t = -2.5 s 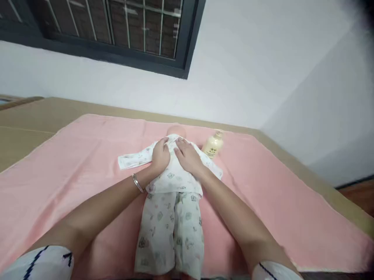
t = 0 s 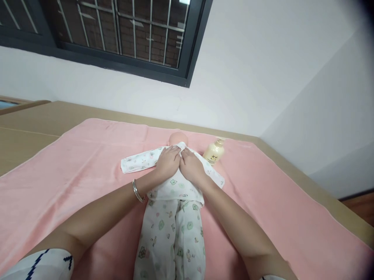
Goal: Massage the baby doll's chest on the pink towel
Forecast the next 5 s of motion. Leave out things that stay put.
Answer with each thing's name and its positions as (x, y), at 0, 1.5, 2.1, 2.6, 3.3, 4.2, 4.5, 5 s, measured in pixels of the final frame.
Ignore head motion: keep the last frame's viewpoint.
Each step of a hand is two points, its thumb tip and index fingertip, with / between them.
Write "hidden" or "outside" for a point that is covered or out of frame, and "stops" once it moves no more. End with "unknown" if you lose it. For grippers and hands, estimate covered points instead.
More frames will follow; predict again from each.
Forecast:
left hand: (177, 153)/(182, 149) (174, 152)/(178, 146) (176, 156)/(180, 149) (173, 153)/(174, 147) (175, 156)/(177, 148) (176, 155)/(181, 149) (175, 154)/(178, 147) (174, 153)/(173, 147)

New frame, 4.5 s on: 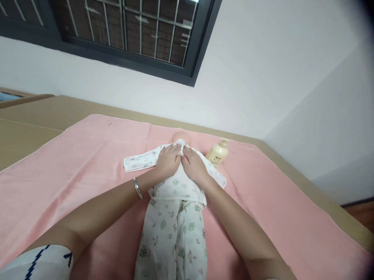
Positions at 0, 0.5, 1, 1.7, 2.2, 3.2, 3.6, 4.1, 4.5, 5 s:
left hand: (178, 153)/(181, 146) (177, 153)/(176, 146) (177, 153)/(174, 146) (181, 150)/(181, 146) (207, 128)/(216, 133) (193, 142)/(197, 144) unknown
right hand: (183, 155)/(179, 148) (185, 153)/(182, 144) (184, 153)/(183, 143) (182, 160)/(182, 149) (226, 144)/(228, 132) (199, 146)/(202, 134) (218, 179)/(212, 143) (149, 278)/(197, 200) unknown

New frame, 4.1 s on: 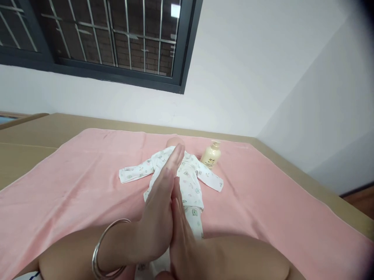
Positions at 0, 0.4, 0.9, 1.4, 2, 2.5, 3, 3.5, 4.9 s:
baby doll in white patterned pajamas: (185, 198) (185, 198) (185, 198) (173, 199) stops

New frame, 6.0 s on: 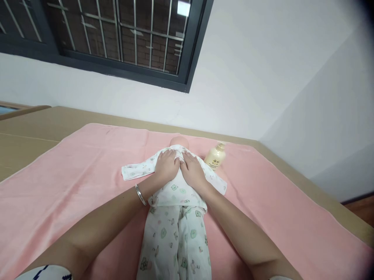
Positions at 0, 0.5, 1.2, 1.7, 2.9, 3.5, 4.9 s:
baby doll in white patterned pajamas: (178, 198) (178, 199) (177, 199) (178, 199) (179, 199) (179, 200) (185, 202)
left hand: (177, 157)/(177, 151) (177, 157)/(177, 151) (177, 157)/(177, 152) (176, 159)/(178, 157) (175, 156)/(175, 152) (175, 158)/(174, 152) (201, 135)/(212, 140)
right hand: (182, 161)/(179, 153) (182, 161)/(179, 153) (182, 161)/(180, 153) (183, 157)/(180, 150) (186, 158)/(185, 145) (181, 161)/(180, 154) (216, 150)/(216, 142)

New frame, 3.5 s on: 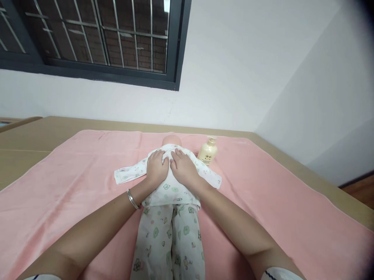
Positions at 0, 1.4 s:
left hand: (166, 157)/(166, 151) (188, 131)/(201, 136)
right hand: (172, 159)/(171, 152) (206, 145)/(206, 137)

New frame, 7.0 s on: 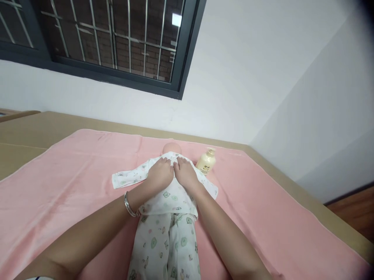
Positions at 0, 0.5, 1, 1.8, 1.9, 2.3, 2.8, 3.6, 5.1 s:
right hand: (176, 162)/(175, 161) (176, 162)/(175, 160) (175, 164)/(173, 163) (174, 166)/(174, 161) (172, 168)/(171, 163) (176, 165)/(174, 163) (174, 163)/(174, 157) (176, 163)/(176, 159) (175, 163)/(175, 153)

